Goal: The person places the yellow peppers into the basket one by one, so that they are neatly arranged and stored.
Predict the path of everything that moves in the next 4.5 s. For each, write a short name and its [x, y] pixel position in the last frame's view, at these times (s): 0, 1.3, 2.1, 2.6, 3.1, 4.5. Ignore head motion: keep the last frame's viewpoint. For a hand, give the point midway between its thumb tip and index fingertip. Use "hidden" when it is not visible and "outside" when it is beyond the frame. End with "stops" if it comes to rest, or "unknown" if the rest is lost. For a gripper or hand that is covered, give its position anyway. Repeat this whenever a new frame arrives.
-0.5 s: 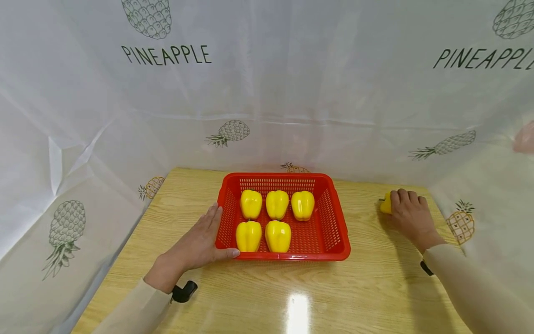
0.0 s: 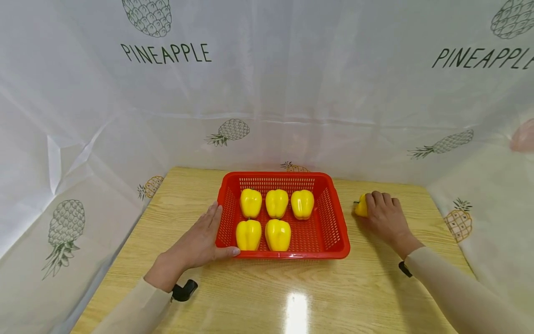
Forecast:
yellow bell pepper: [366, 206] [365, 222] [362, 223] [361, 223] [361, 223] [362, 219]
right hand: [370, 209] [372, 230] [370, 226] stops

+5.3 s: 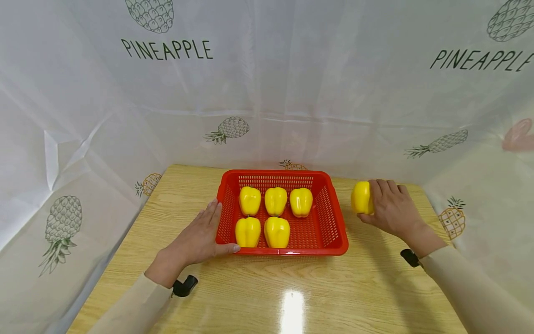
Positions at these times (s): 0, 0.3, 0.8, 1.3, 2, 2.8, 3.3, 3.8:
yellow bell pepper: [363, 198] [350, 190] [316, 213] [309, 223] [307, 227] [307, 228] [309, 231] hidden
right hand: [369, 199] [356, 194] [320, 217] [312, 226] [309, 229] stops

